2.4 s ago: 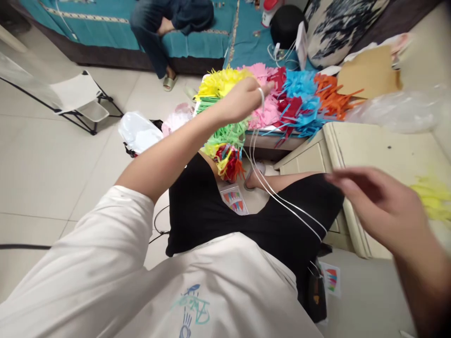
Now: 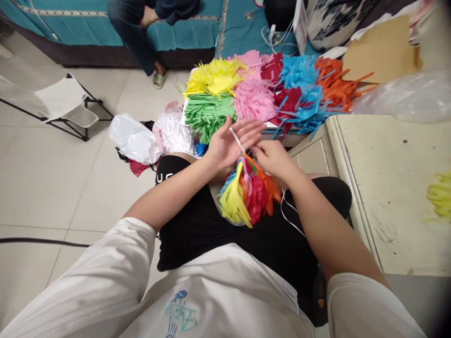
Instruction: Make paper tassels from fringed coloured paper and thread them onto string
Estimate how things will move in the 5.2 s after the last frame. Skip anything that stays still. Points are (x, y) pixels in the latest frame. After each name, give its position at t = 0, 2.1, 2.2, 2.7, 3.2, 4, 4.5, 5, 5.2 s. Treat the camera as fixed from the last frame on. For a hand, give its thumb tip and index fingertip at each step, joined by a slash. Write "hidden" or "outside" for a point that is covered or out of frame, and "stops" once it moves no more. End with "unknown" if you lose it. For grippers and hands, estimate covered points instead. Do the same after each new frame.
multicoloured paper tassel garland on white string: (247, 192) (237, 197) (241, 185) (238, 181) (240, 175) (242, 187) (237, 179) (237, 189) (237, 187)
left hand: (235, 110)/(259, 128) (250, 118)/(263, 148) (229, 104)/(256, 120) (234, 104)/(261, 124) (234, 110)/(256, 117) (271, 139)/(251, 168) (265, 135)/(238, 161) (268, 140)/(257, 169) (271, 134)/(256, 167)
right hand: (251, 148)/(258, 157) (252, 142)/(252, 152) (251, 147)/(250, 158) (251, 155)/(251, 162) (247, 151)/(247, 157) (248, 150)/(255, 153) (244, 158)/(247, 154) (249, 158)/(253, 152) (250, 157)/(256, 151)

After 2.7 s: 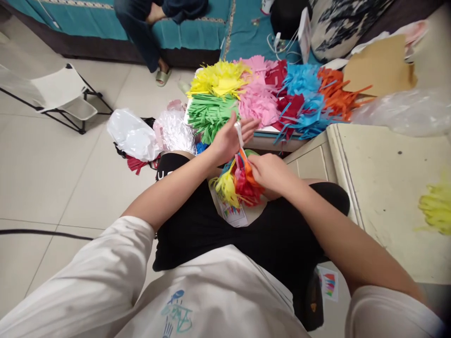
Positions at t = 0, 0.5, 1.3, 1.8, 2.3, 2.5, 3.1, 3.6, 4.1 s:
multicoloured paper tassel garland on white string: (240, 182) (241, 176) (243, 188) (239, 180) (239, 190) (239, 188) (233, 190) (241, 187) (244, 178)
left hand: (239, 105)/(265, 127) (238, 111)/(260, 120) (275, 142)/(254, 169) (269, 138)/(241, 162) (273, 143)/(259, 171) (276, 137)/(259, 169) (266, 175)/(250, 183) (279, 152)/(258, 175) (262, 131)/(249, 143)
right hand: (252, 156)/(252, 164) (249, 152)/(248, 158) (251, 151)/(257, 155) (248, 160)/(250, 155) (252, 160)/(256, 154) (253, 158)/(258, 154) (248, 161)/(251, 155) (249, 154)/(260, 157) (264, 143)/(266, 151)

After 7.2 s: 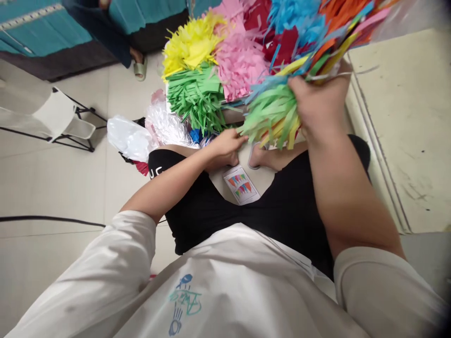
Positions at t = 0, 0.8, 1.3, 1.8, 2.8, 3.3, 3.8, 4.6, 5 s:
multicoloured paper tassel garland on white string: (303, 89) (335, 91) (325, 84) (281, 150) (275, 130) (286, 136) (302, 115) (273, 151) (278, 163)
white printed packaging envelope: (241, 185) (245, 177) (247, 173) (242, 151) (176, 120) (187, 124) (188, 123) (209, 149) (211, 156)
right hand: (279, 72)/(295, 53) (321, 72)/(347, 58) (318, 72)/(338, 57) (260, 147)/(257, 137) (266, 121)/(265, 119) (267, 126)/(270, 119) (300, 105)/(295, 87) (258, 147)/(253, 134) (248, 156)/(241, 140)

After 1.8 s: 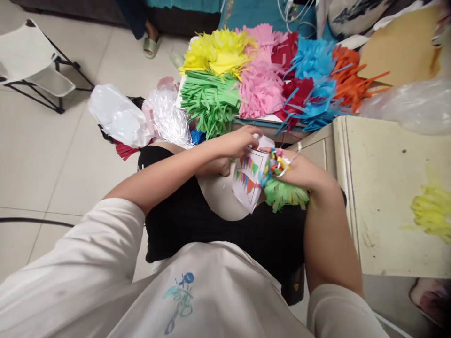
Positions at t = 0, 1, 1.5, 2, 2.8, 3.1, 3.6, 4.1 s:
multicoloured paper tassel garland on white string: (282, 180) (284, 162) (291, 171) (305, 154) (274, 179) (278, 192) (280, 186) (282, 196)
white printed packaging envelope: (251, 174) (252, 155) (255, 159) (239, 151) (227, 166) (228, 173) (231, 174) (232, 181)
left hand: (243, 155)/(251, 156) (224, 181)/(275, 135) (246, 178)/(273, 138) (236, 170)/(261, 116) (234, 170)/(254, 153) (235, 175)/(258, 160) (237, 175)/(259, 162) (236, 183)/(261, 172)
right hand: (264, 172)/(263, 161) (277, 152)/(277, 150) (277, 156)/(281, 151) (306, 146)/(305, 129) (262, 171)/(259, 157) (254, 179)/(248, 159) (261, 178)/(257, 171) (259, 185)/(248, 173)

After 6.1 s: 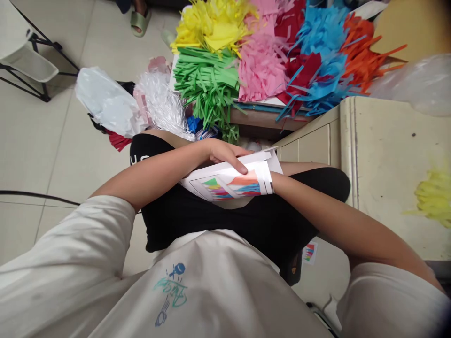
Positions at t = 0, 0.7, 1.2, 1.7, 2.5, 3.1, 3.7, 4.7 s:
white printed packaging envelope: (233, 179) (254, 129) (270, 113) (274, 73) (219, 150) (235, 188) (233, 217) (236, 204)
left hand: (242, 176)/(263, 170) (250, 93)/(259, 107) (263, 130)/(256, 99) (263, 126)/(251, 101) (249, 133)/(246, 115) (258, 137)/(263, 105) (240, 142)/(233, 128) (262, 163)/(270, 142)

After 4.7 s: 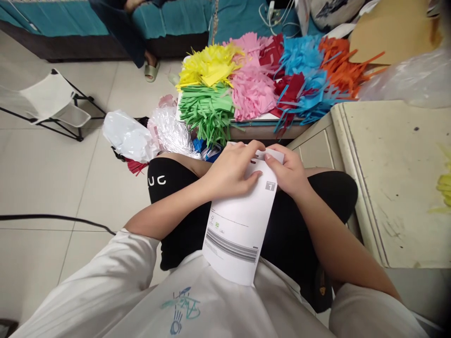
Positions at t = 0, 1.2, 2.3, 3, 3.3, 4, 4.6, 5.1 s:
white printed packaging envelope: (240, 216) (236, 215) (235, 216) (239, 217) (237, 220) (222, 228) (222, 203) (221, 196)
tan paper sheet: (392, 32) (392, 32) (392, 32) (392, 32) (392, 32) (392, 32) (421, 5) (422, 3)
left hand: (259, 174)/(264, 155) (247, 166)/(240, 143) (244, 167)/(244, 158) (244, 165)/(239, 161) (243, 160)/(241, 155) (238, 175)/(225, 176) (233, 167)/(221, 171) (231, 164)/(219, 168)
right hand: (260, 153)/(261, 159) (255, 164)/(247, 158) (250, 169)/(244, 158) (256, 166)/(249, 164) (252, 170)/(261, 172) (259, 150)/(262, 160) (363, 68)/(353, 71) (385, 54)/(381, 49)

